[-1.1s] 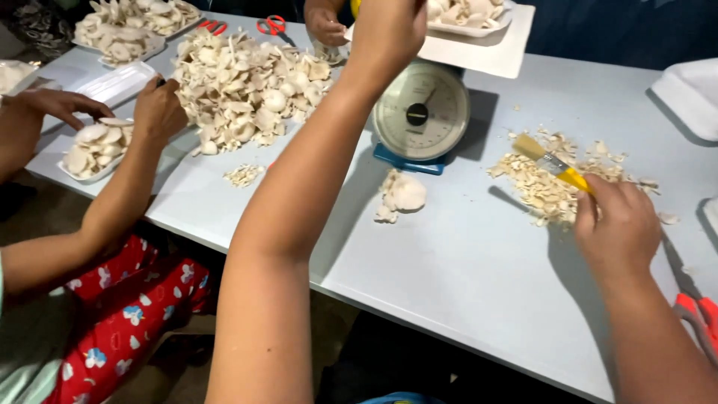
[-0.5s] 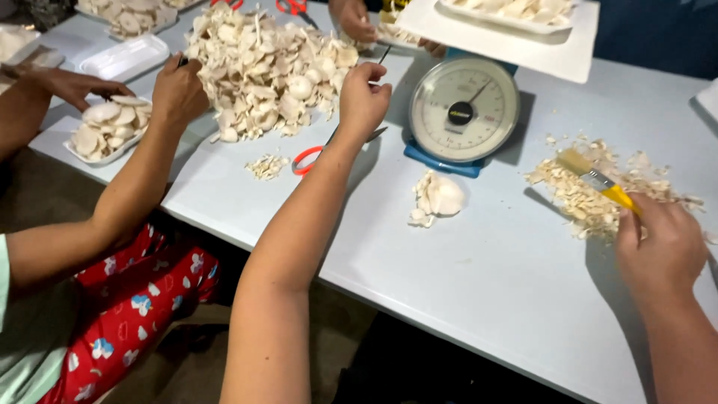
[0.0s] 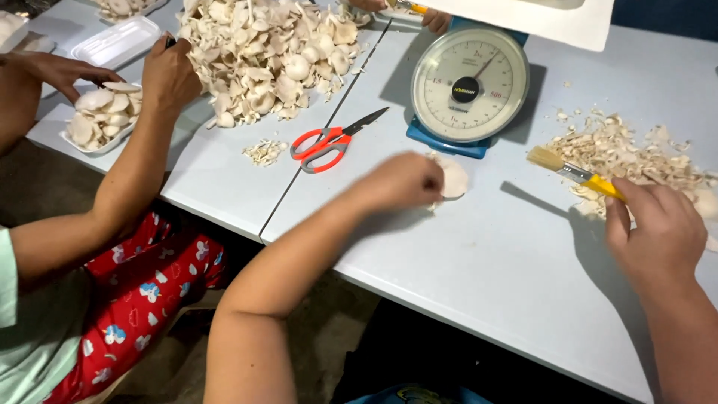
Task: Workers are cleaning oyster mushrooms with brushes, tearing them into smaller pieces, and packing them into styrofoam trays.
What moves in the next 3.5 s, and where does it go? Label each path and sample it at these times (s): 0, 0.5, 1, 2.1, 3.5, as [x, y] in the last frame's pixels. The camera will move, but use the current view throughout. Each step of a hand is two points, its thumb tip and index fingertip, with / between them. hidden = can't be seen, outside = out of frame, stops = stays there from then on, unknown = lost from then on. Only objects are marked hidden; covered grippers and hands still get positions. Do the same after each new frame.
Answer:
yellow-handled brush: [581, 175] [545, 195] [569, 176] [575, 171] [590, 165]
small oyster mushroom piece: [437, 185] [454, 171] [502, 49] hidden hidden
left hand: [431, 194]/[429, 194] [451, 181]/[453, 175] [506, 60]/[500, 57] outside outside
right hand: [619, 199]/[617, 184] [578, 211]/[578, 195] [609, 202]/[606, 186] [613, 194]/[613, 181] [623, 191]/[628, 172]

